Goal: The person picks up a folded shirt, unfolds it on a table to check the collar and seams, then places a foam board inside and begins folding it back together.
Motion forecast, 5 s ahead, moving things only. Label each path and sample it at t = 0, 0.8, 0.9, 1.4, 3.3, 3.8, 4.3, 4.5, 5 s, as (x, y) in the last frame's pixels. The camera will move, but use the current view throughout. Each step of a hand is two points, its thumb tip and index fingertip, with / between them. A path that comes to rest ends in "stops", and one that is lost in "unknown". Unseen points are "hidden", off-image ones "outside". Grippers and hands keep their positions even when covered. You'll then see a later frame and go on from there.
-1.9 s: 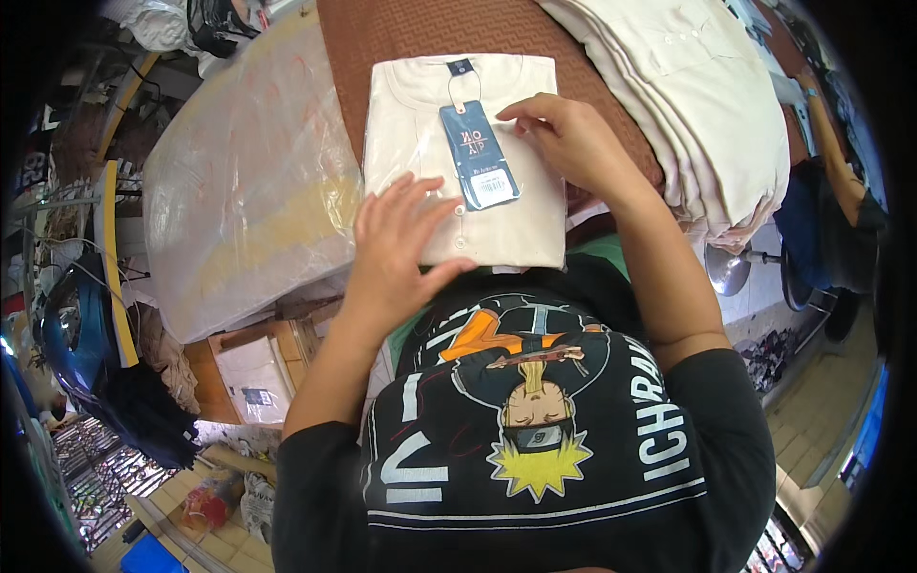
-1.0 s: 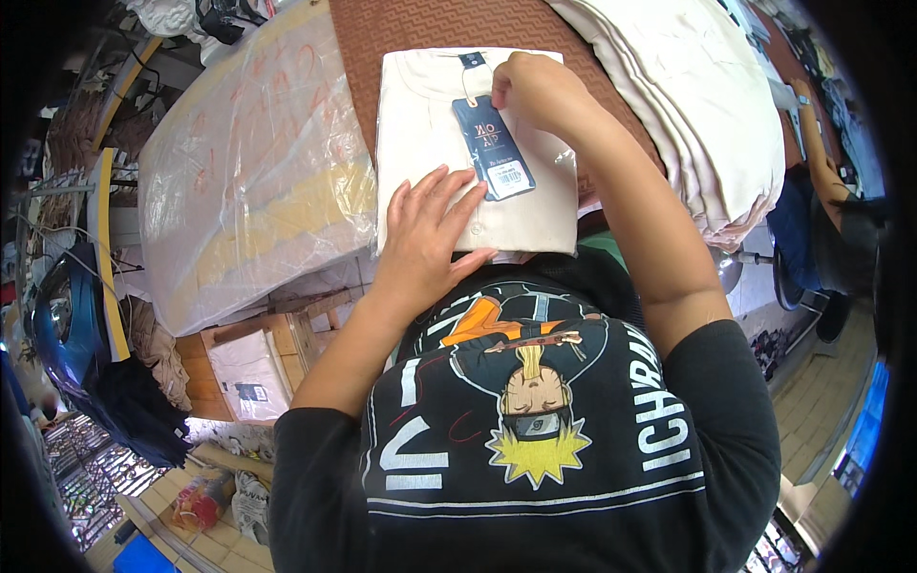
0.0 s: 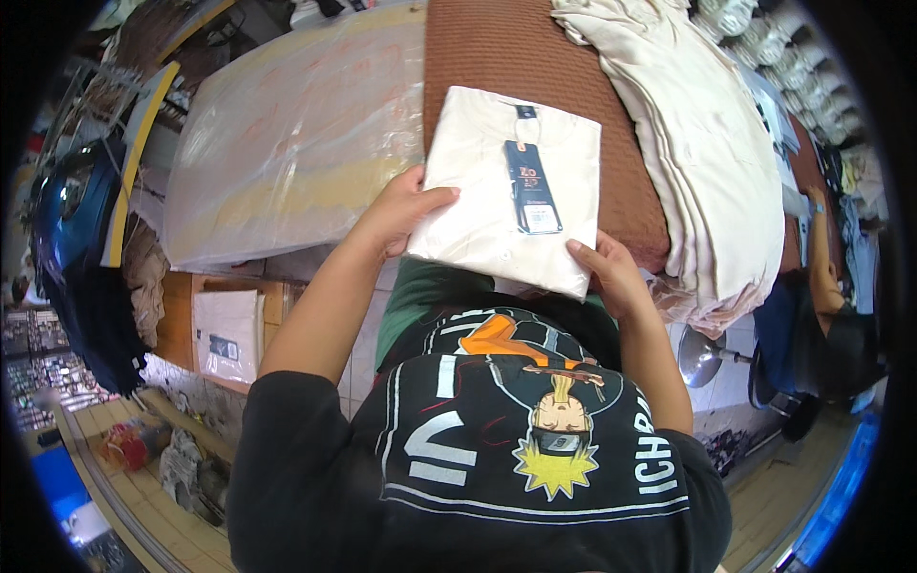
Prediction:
folded cream shirt in clear plastic bag: (509, 191) (316, 189) (225, 234) (241, 333) (214, 318) stops
cream button-up shirt with blue hang tag: (709, 143) (709, 143) (709, 143) (709, 143) (709, 143) (709, 143) (709, 143) (709, 143) (681, 172)
left hand: (460, 190)/(458, 181) (264, 239)/(276, 209) (185, 279)/(189, 253) (234, 365)/(234, 359) (228, 208)/(220, 192) (279, 443)/(336, 443) (671, 334)/(666, 328) (717, 146)/(711, 142) (732, 94)/(730, 84)
right hand: (571, 242)/(562, 235) (423, 206)/(410, 158) (375, 204)/(359, 156) (462, 159)/(459, 136) (454, 197)/(464, 157) (548, 230)/(556, 193) (724, 213)/(728, 199) (782, 205)/(780, 201) (768, 168)/(769, 175)

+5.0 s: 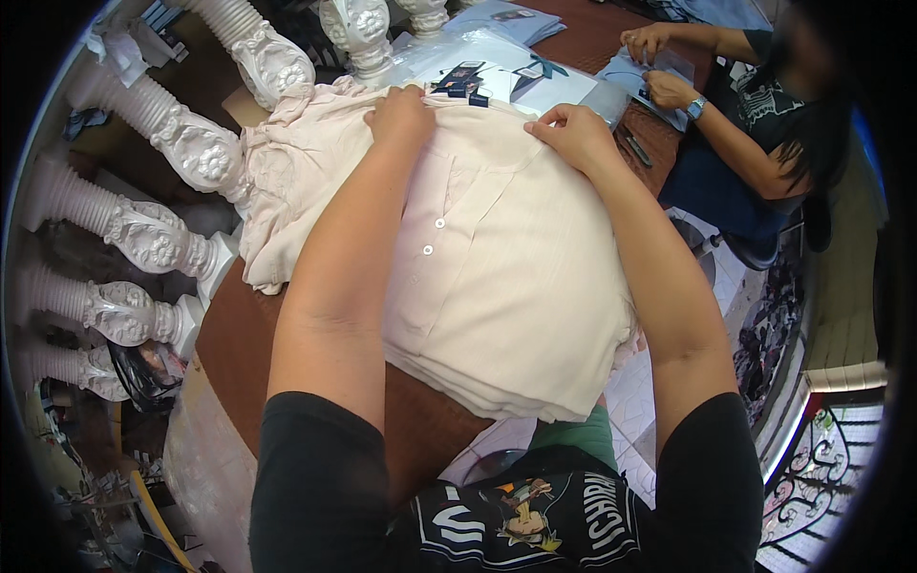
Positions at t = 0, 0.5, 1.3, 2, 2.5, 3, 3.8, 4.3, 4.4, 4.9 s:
cream button-up shirt with blue hang tag: (473, 244) (420, 229) outside (374, 445) (382, 441) (387, 452) (377, 450) (393, 425) (392, 423) (375, 440)
small thread snips: (633, 146) (633, 146) (633, 146) (633, 146) (633, 146) (633, 146) (633, 146) (633, 146) (633, 146) (593, 196)
left hand: (425, 106)/(416, 95) (233, 118)/(234, 101) unknown
right hand: (532, 128)/(545, 127) (535, 106)/(529, 93) unknown

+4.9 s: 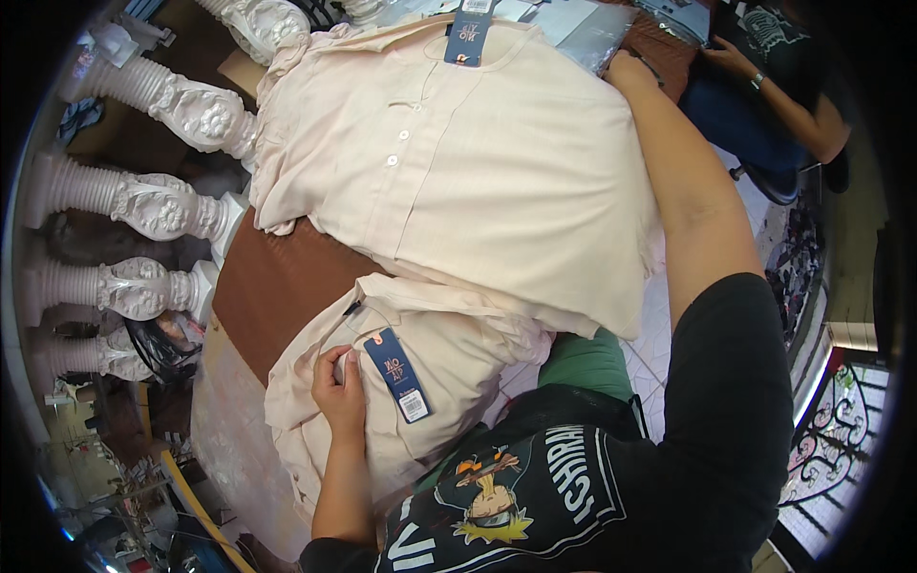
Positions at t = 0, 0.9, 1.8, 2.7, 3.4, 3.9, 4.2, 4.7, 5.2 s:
cream button-up shirt with blue hang tag: (401, 380) (391, 420) (396, 421) (383, 432) (394, 424) (391, 425) (394, 425) (352, 463) (352, 463)
small thread snips: (580, 138) (471, 252) (384, 350) (387, 366) (393, 366) (394, 377) (390, 379) (374, 336) (396, 427)
left hand: (351, 358)/(347, 353) (377, 396)/(364, 384) (368, 377)/(361, 366) (348, 412)/(347, 402) (364, 376)/(364, 373) (364, 376)/(368, 369) (366, 377)/(370, 370) (219, 547)/(234, 535) (384, 477)/(386, 469)
right hand: (602, 70)/(615, 60) (466, 273)/(467, 258) (376, 363)/(379, 348) (382, 375)/(380, 362) (388, 374)/(388, 361) (383, 395)/(394, 364) (381, 389)/(396, 368) (372, 365)/(375, 340) (393, 460)/(384, 442)

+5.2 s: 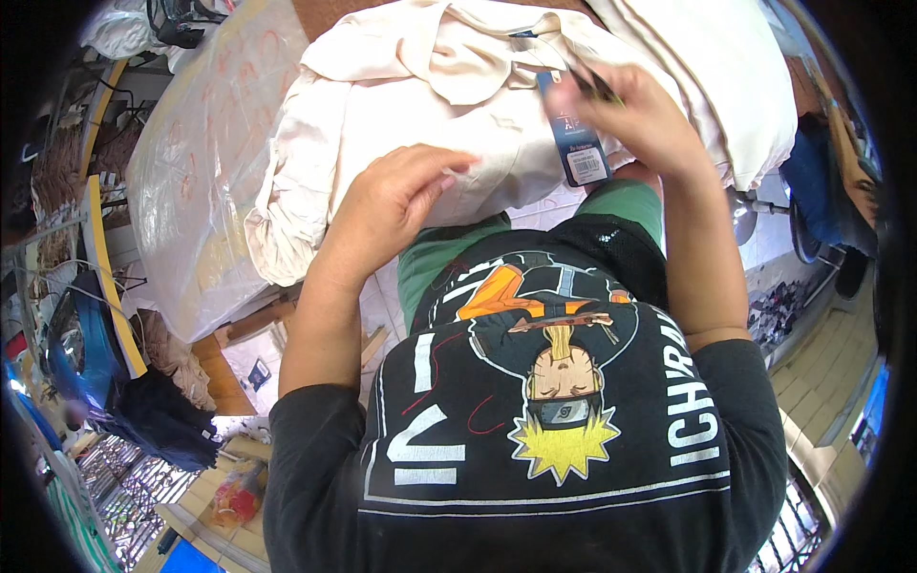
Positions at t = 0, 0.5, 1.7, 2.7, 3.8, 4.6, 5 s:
cream button-up shirt with blue hang tag: (437, 129) (437, 129) (486, 122) (487, 131) (488, 136) (480, 124) (477, 135)
small thread snips: (595, 85) (790, 315) (562, 78) (555, 89) (550, 91) (637, 35) (790, 93)
left hand: (448, 185)/(460, 174) (444, 138)/(447, 108) (501, 88)/(491, 62) (506, 95)/(503, 66) (508, 96)/(501, 67) (474, 86)/(474, 88) (444, 78)/(450, 89)
right hand: (577, 114)/(552, 98) (776, 487)/(753, 493) (547, 82)/(544, 68) (534, 98)/(531, 72) (540, 103)/(544, 78) (622, 34)/(631, 18) (799, 85)/(791, 80)

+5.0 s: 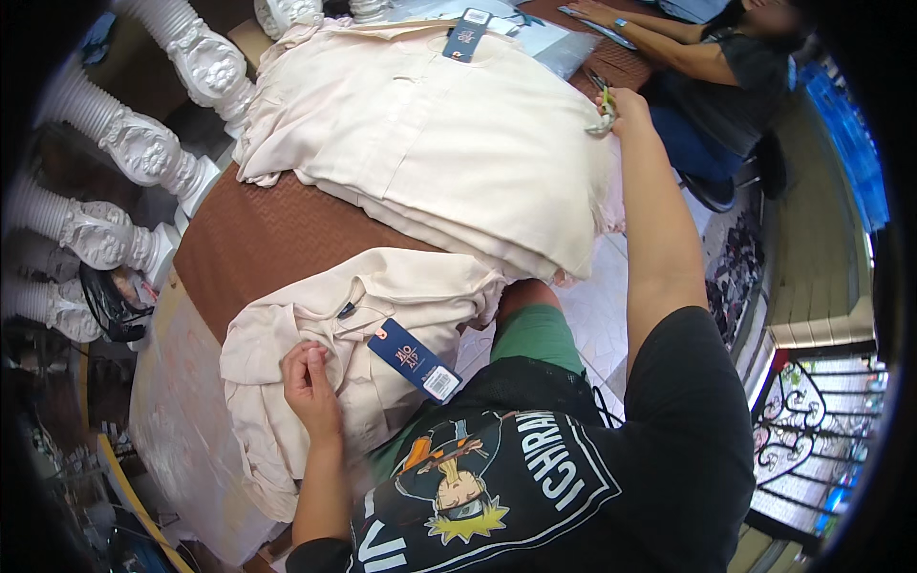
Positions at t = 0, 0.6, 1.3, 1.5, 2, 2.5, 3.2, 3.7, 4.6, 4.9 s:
cream button-up shirt with blue hang tag: (365, 365) (363, 360) (354, 379) (355, 378) (355, 381) (357, 386) (364, 369) (371, 381) (345, 379) (348, 392)
small thread snips: (605, 100) (584, 88) hidden hidden hidden hidden hidden hidden hidden hidden
left hand: (311, 353)/(322, 354) (317, 355)/(325, 360) (299, 304)/(287, 288) (279, 294)/(276, 279) (248, 294)/(248, 278) (251, 283)/(251, 270) (380, 275)/(373, 267) (366, 237)/(372, 238) (152, 242)/(163, 225) unknown
right hand: (607, 84)/(598, 87) (578, 76)/(583, 87) (378, 267)/(382, 243) (382, 255)/(384, 241) (394, 239)/(393, 224) (428, 293)/(423, 276) (422, 241)/(424, 239) (434, 278)/(443, 254) (460, 184)/(465, 165) unknown

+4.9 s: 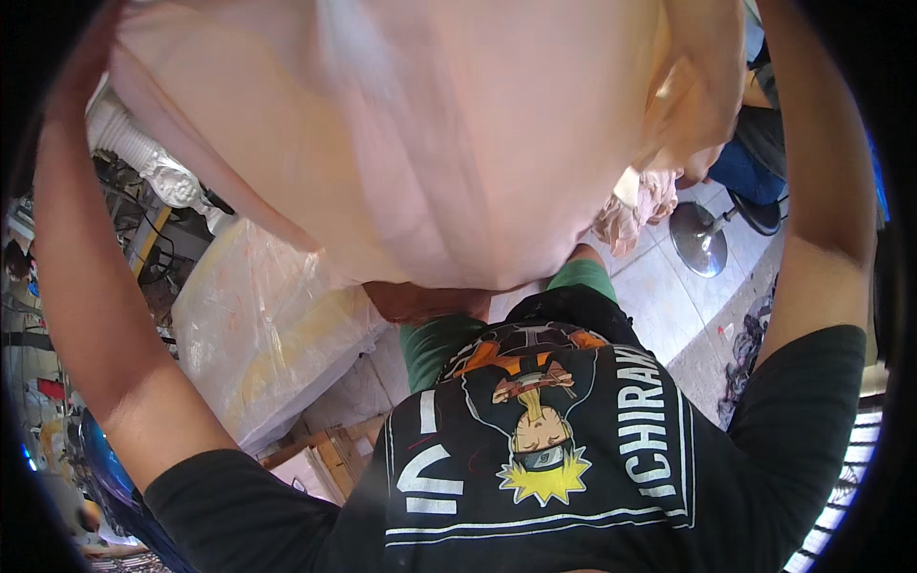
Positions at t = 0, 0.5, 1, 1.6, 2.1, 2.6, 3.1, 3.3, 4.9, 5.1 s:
cream button-up shirt with blue hang tag: (433, 241) (440, 241) (450, 241) (438, 253) (441, 246) (442, 244) (446, 244) (444, 245) hidden (508, 131)

